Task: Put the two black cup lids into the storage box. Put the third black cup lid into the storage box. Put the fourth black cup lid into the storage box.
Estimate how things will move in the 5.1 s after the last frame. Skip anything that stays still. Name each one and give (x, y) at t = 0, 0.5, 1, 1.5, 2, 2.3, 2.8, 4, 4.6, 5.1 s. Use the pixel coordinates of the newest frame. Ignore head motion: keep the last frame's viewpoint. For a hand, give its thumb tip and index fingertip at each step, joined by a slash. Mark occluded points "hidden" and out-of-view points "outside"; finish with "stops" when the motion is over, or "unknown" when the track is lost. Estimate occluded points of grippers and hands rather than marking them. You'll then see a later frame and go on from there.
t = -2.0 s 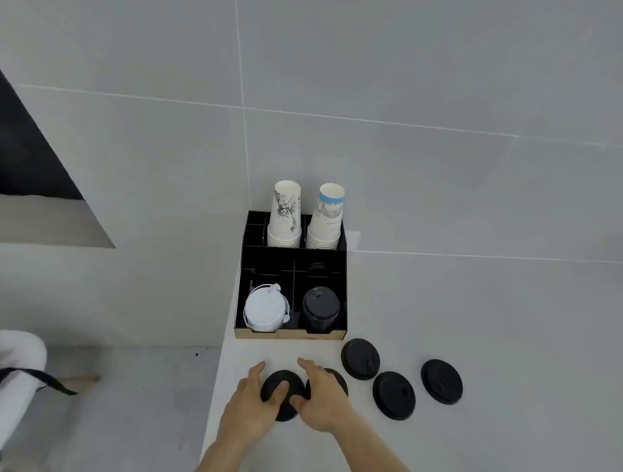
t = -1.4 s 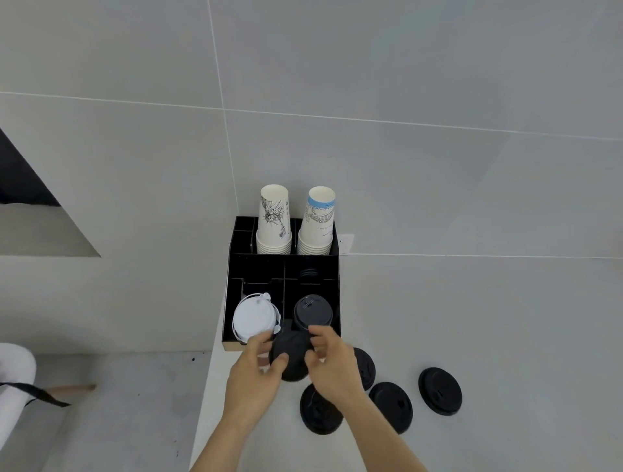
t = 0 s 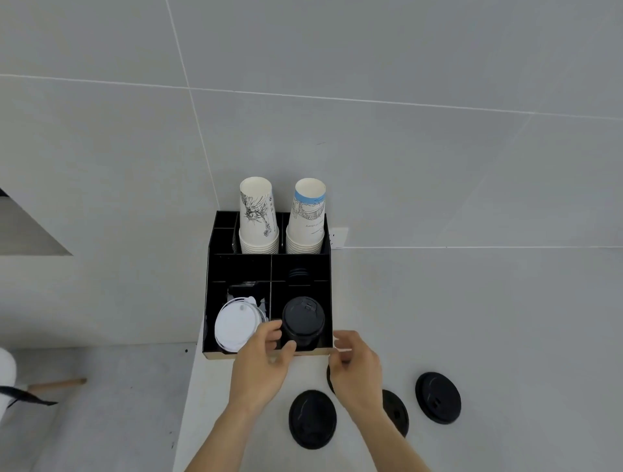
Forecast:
black cup lid: (312, 419) (313, 421) (311, 348) (304, 312) (302, 316) (304, 315) (304, 315) hidden hidden hidden
black cup lid: (342, 378) (342, 378) (342, 378) (342, 378) (342, 378) (342, 378) (348, 380) (305, 307) (301, 315) (302, 316)
left hand: (294, 343)/(284, 321) (308, 413)/(292, 395) (296, 355)/(293, 331) (289, 327)/(285, 298) (290, 335)/(288, 307) (288, 332)/(284, 309) (341, 391)/(324, 366) (295, 330)/(293, 294) (292, 348)/(290, 311) (288, 343)/(285, 306)
right hand: (335, 352)/(333, 335) (326, 420)/(334, 396) (333, 351)/(334, 330) (320, 320)/(321, 292) (319, 326)/(316, 302) (347, 325)/(342, 305) (362, 381)/(363, 354) (327, 316)/(321, 294) (319, 323)/(316, 304) (339, 323)/(334, 304)

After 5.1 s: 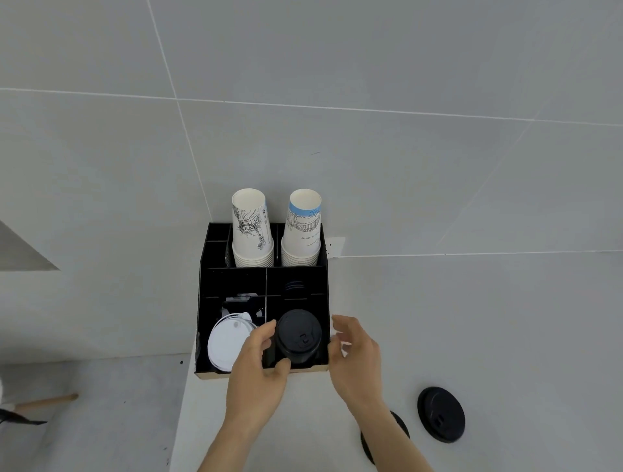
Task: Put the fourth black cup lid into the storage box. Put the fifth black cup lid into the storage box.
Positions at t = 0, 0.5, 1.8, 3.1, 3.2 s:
black cup lid: (386, 438) (389, 443) (326, 353) (301, 330) (303, 332)
left hand: (285, 363)/(280, 324) (352, 422)/(339, 393) (311, 362)/(300, 327) (290, 348)/(278, 318) (288, 344)/(277, 316)
right hand: (337, 340)/(332, 320) (400, 423)/(401, 402) (344, 349)/(344, 326) (318, 340)/(319, 313) (329, 338)/(330, 313)

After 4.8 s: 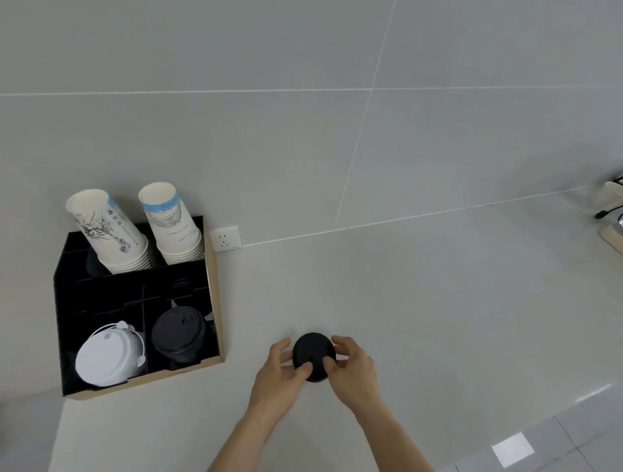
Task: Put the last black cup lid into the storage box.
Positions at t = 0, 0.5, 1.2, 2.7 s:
black cup lid: (314, 356) (226, 314) (163, 321) (171, 329)
left hand: (311, 365)/(292, 338) (218, 328)/(202, 301) (154, 333)/(146, 314) (166, 341)/(154, 316)
right hand: (328, 362)/(331, 338) (241, 317)/(241, 294) (178, 323)/(176, 301) (184, 331)/(195, 308)

